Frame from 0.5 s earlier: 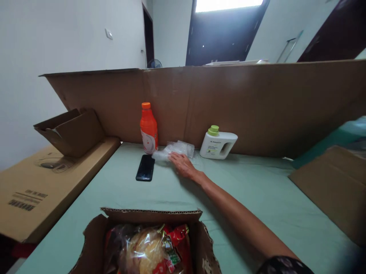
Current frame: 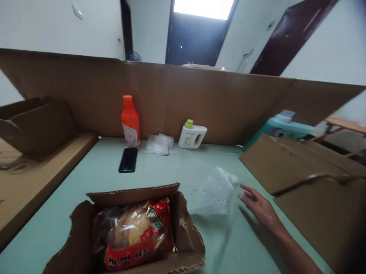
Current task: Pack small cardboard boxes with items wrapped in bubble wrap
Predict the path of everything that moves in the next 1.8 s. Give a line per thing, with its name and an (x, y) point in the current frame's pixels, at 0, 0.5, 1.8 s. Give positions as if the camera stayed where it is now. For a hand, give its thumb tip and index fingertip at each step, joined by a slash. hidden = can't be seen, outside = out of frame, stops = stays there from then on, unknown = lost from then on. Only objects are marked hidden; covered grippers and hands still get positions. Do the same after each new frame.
small open cardboard box with snack packets: (133, 232) (129, 218) (173, 151)
right hand: (240, 192)/(238, 187) (181, 245)/(178, 202) (191, 165)/(193, 155)

